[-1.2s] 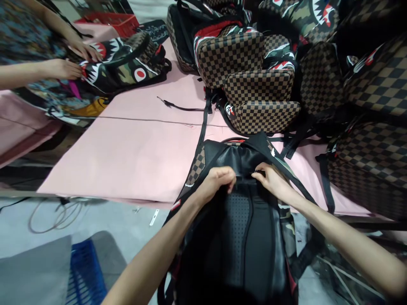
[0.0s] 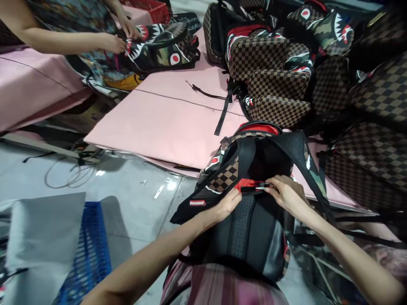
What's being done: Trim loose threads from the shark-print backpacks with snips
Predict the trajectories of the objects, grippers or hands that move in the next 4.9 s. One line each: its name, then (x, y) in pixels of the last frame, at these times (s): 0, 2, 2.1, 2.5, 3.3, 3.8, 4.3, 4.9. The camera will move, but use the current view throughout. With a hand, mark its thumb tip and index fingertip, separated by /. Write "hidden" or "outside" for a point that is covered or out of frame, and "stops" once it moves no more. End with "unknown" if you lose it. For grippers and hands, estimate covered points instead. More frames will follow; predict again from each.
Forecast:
checkered shark-print backpack: (245, 208) (243, 200) (242, 199) (241, 199) (245, 200) (243, 198) (243, 200) (246, 202)
right hand: (267, 186)/(265, 183) (253, 173)/(252, 174) (253, 172)/(253, 174) (255, 171)/(254, 173) (260, 168)/(258, 171) (250, 166)/(251, 169) (266, 150)/(262, 149) (261, 174)/(259, 177)

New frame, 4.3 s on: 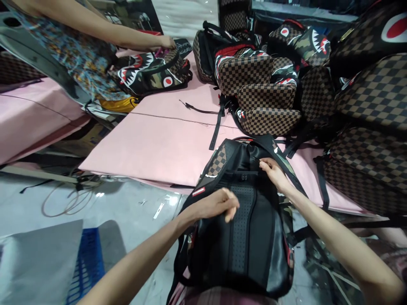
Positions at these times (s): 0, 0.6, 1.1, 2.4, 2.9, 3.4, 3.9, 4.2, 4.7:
checkered shark-print backpack: (240, 219) (244, 221) (240, 208) (284, 212) (259, 205) (265, 207) (248, 207) (252, 207) (266, 215)
small black thread snips: hidden hidden hidden (285, 274) (358, 280) (333, 254) (323, 233) (335, 245) (341, 238)
left hand: (240, 195)/(234, 210) (234, 206)/(241, 201) (230, 193)/(238, 184) (263, 260)/(272, 243) (227, 254)/(235, 237) (242, 224)/(243, 221) (237, 241)/(234, 236) (238, 235)/(229, 228) (243, 223)/(235, 207)
right hand: (259, 163)/(256, 162) (257, 189)/(256, 191) (257, 175)/(254, 175) (271, 269)/(271, 263) (344, 263)/(334, 254) (319, 242)/(314, 231) (313, 227)/(313, 219) (329, 232)/(323, 235) (324, 229)/(322, 216)

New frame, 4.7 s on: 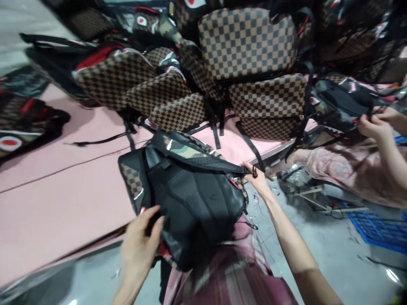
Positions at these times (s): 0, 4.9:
left hand: (160, 222)/(154, 214) (51, 260)/(79, 238)

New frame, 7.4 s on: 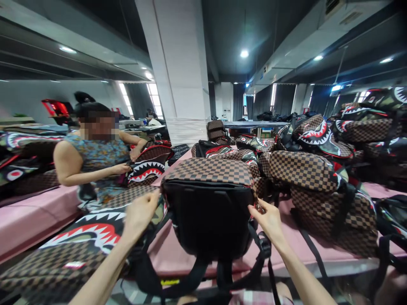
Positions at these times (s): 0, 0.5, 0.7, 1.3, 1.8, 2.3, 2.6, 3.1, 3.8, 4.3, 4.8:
checkered shark-print backpack: (210, 203) (204, 204) (209, 205) (210, 206) (210, 210) (213, 210) (215, 208) (214, 206) (219, 204) (221, 207) (220, 208)
small black thread snips: (259, 206) (254, 208) (268, 197) hidden hidden hidden hidden (261, 200) (259, 198) (262, 198) (258, 198)
right hand: (250, 205)/(250, 203) (247, 210)/(250, 197) (259, 199)/(262, 185) (252, 183)/(246, 179) (248, 184)/(250, 189) (260, 194)/(257, 194) (273, 194)/(268, 187) (267, 202)/(264, 196) (263, 202)/(260, 195) stops

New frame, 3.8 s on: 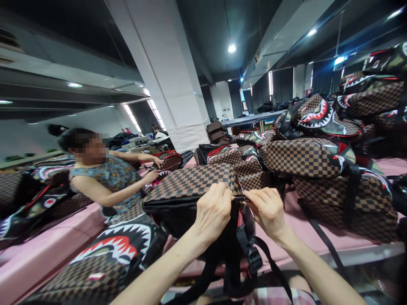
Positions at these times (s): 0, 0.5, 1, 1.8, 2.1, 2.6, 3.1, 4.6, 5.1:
checkered shark-print backpack: (197, 210) (197, 213) (197, 214) (194, 212) (194, 215) (200, 220) (204, 215) (186, 226) outside
small black thread snips: (242, 197) (246, 196) (241, 198) (241, 200) (240, 200) (258, 184) (244, 178) (255, 204) (259, 273)
left hand: (229, 194)/(228, 201) (226, 187)/(227, 195) (224, 192)/(230, 195) (230, 196)/(230, 202) (230, 196)/(230, 202) (246, 196)/(245, 204) (155, 209)/(155, 207) (124, 212)/(144, 215) unknown
right hand: (246, 201)/(244, 194) (248, 199)/(246, 197) (246, 200)/(245, 197) (245, 202)/(242, 196) (244, 202)/(242, 197) (252, 188)/(258, 171) (240, 178)/(244, 175) (249, 201)/(248, 194) (253, 260)/(247, 265)

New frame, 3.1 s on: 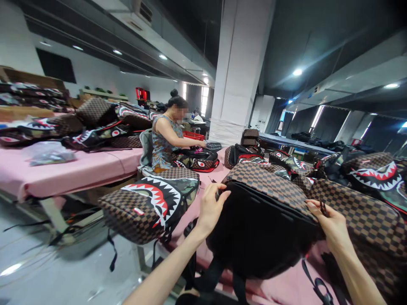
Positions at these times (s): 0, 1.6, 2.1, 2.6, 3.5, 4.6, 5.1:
checkered shark-print backpack: (264, 220) (251, 221) outside outside outside (256, 304) (253, 285)
small black thread snips: (323, 208) (341, 244) outside outside outside (310, 277) (310, 277)
left hand: (226, 190)/(225, 188) (210, 181)/(213, 190) unknown
right hand: (309, 204)/(307, 202) (320, 233)/(312, 224) (299, 295)/(283, 295) outside outside (274, 304)/(266, 298) unknown

